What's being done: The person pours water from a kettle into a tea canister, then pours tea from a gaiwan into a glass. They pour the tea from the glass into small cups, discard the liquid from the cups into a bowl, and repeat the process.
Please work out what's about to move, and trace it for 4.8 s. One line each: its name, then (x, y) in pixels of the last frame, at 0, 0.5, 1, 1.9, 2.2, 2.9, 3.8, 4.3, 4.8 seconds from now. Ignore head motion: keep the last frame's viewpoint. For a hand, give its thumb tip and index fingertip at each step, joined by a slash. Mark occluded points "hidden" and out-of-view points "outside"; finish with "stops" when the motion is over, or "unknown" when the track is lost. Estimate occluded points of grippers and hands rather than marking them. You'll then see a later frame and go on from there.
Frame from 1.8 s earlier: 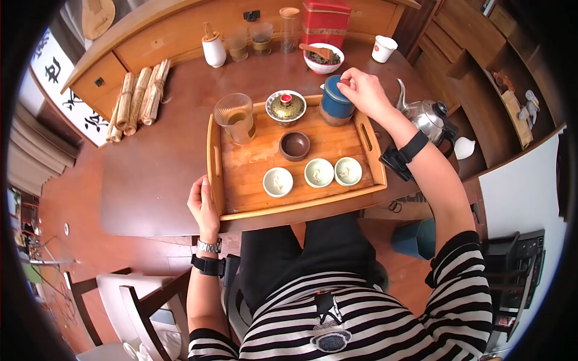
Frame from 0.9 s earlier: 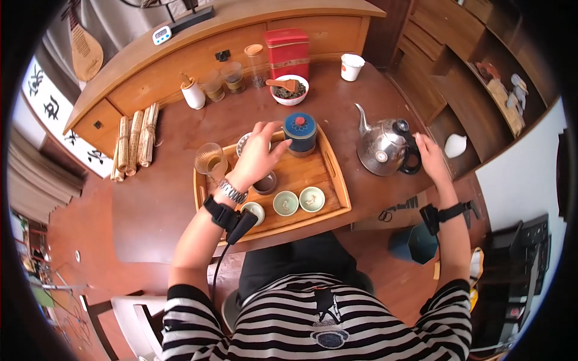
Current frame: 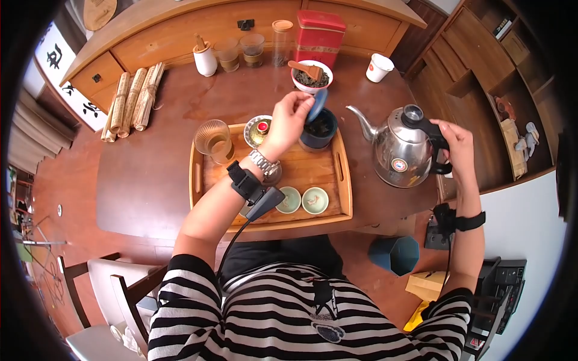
steel gooseneck kettle: (404, 149) (385, 126) (387, 122) (393, 158) stops
blue ceramic teapot: (319, 131) (319, 131) (319, 131) (319, 131) (319, 131) (319, 131) (316, 131) (316, 131) (305, 130)
blue teapot lid with red knob: (316, 106) (297, 105) (306, 104) (326, 119) (326, 121) (319, 119) (321, 121) (321, 120) (300, 117)
green-gold gaiwan lid with red knob: (261, 132) (261, 132) (261, 132) (261, 132) (261, 132) (271, 130) (273, 127) (233, 108) (225, 104)
left hand: (311, 100)/(311, 100) (291, 99)/(295, 99) (300, 99)/(303, 100) (324, 119)/(319, 113) (325, 122)/(320, 117) (273, 127)/(267, 116) (267, 128)/(264, 121) (220, 109)/(228, 98) (211, 104)/(218, 96)
right hand: (439, 124)/(431, 123) (369, 91)/(390, 89) (378, 91)/(398, 88) (440, 160)/(422, 157) (440, 160)/(423, 158) (397, 146)/(400, 137) (309, 139)/(323, 111) (308, 135)/(322, 109) (296, 137)/(297, 106)

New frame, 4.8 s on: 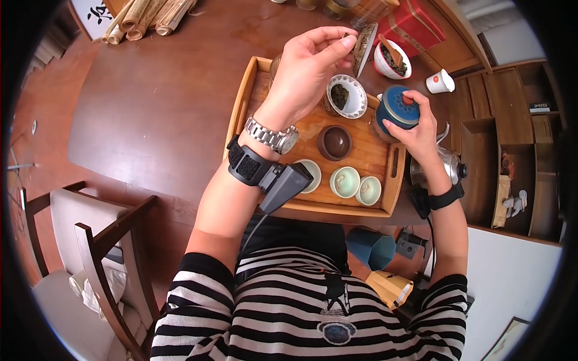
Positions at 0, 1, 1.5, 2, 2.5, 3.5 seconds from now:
blue ceramic teapot: (393, 117) (377, 98) (376, 93) stops
blue teapot lid with red knob: (402, 105) (370, 92) (369, 87) stops
left hand: (350, 39)/(354, 34) (338, 32)/(347, 29) stops
right hand: (388, 121)/(406, 93) (379, 112)/(363, 78) (382, 106)/(361, 73) (381, 106)/(358, 70) stops

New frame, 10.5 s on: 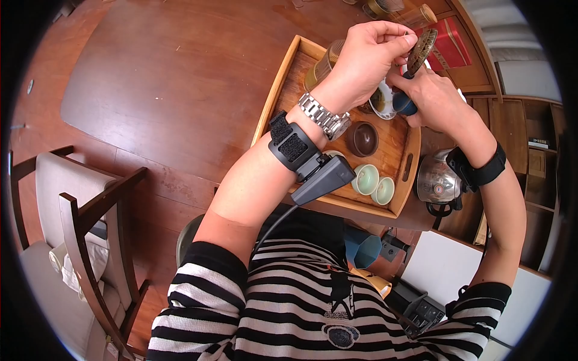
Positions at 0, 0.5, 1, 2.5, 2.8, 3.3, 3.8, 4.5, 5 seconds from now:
blue ceramic teapot: (407, 105) (407, 105) (406, 105) (404, 107) (404, 106) (406, 107) (407, 106) (422, 120) (418, 129)
blue teapot lid with red knob: (401, 98) (400, 98) (400, 99) (398, 101) (398, 100) (400, 101) (401, 100) (423, 101) (434, 122)
green-gold gaiwan lid with red knob: (422, 51) (422, 51) (422, 52) (422, 52) (422, 53) (423, 53) (423, 53) (424, 57) (424, 75)
left hand: (413, 39)/(415, 36) (413, 40)/(415, 37) (414, 39)/(415, 37) (415, 41)/(417, 38) (415, 41)/(417, 38) (416, 40)/(416, 39) (416, 39)/(415, 39) (416, 44)/(417, 42) (419, 67)/(416, 59)
right hand: (417, 121)/(393, 78) (417, 120)/(393, 79) (416, 121)/(392, 82) (416, 123)/(391, 83) (415, 122)/(392, 84) (416, 120)/(392, 83) (418, 120)/(393, 80) (416, 126)/(420, 90) (418, 129)/(442, 114)

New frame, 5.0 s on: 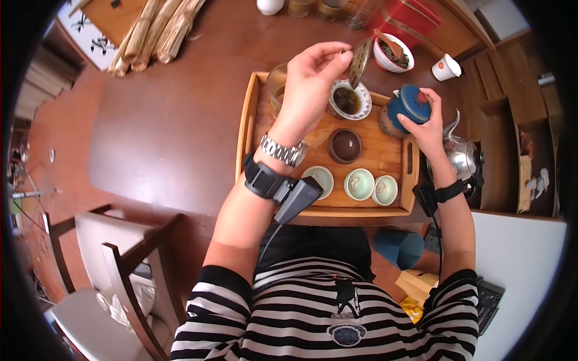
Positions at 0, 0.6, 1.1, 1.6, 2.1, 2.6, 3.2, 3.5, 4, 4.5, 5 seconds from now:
green-gold gaiwan lid with red knob: (359, 62) (368, 96) (359, 100) (360, 102) (361, 102) (366, 101) (358, 100) (352, 98) (357, 98) (352, 98) (367, 92)
left hand: (350, 57)/(350, 49) (362, 95)/(362, 82) (355, 100)/(357, 88) (355, 101)/(361, 88) (356, 102)/(363, 84) (363, 104)/(367, 80) (317, 38)/(311, 35) (282, 30)/(280, 31) (275, 31)/(274, 31) stops
right hand: (400, 116)/(420, 90) (400, 125)/(419, 94) (401, 125)/(423, 94) (400, 125)/(423, 93) (404, 125)/(426, 90) (406, 130)/(429, 89) (376, 106)/(380, 87) (351, 99)/(356, 87) (359, 98)/(361, 89) (356, 97)/(355, 87) (368, 91)/(370, 82)

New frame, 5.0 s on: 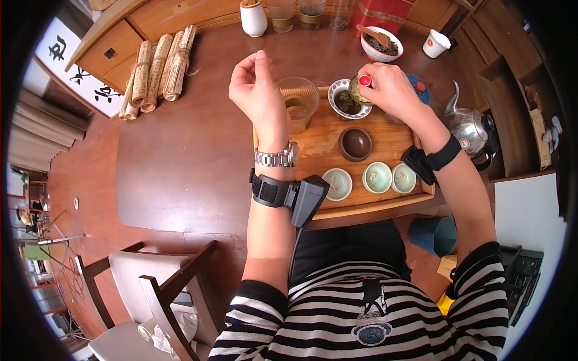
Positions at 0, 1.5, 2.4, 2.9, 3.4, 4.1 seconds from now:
right hand: (363, 87)/(363, 78) (362, 95)/(361, 87) (359, 89)/(357, 80) (358, 90)/(357, 80) (357, 97)/(355, 88) (356, 97)/(356, 87)

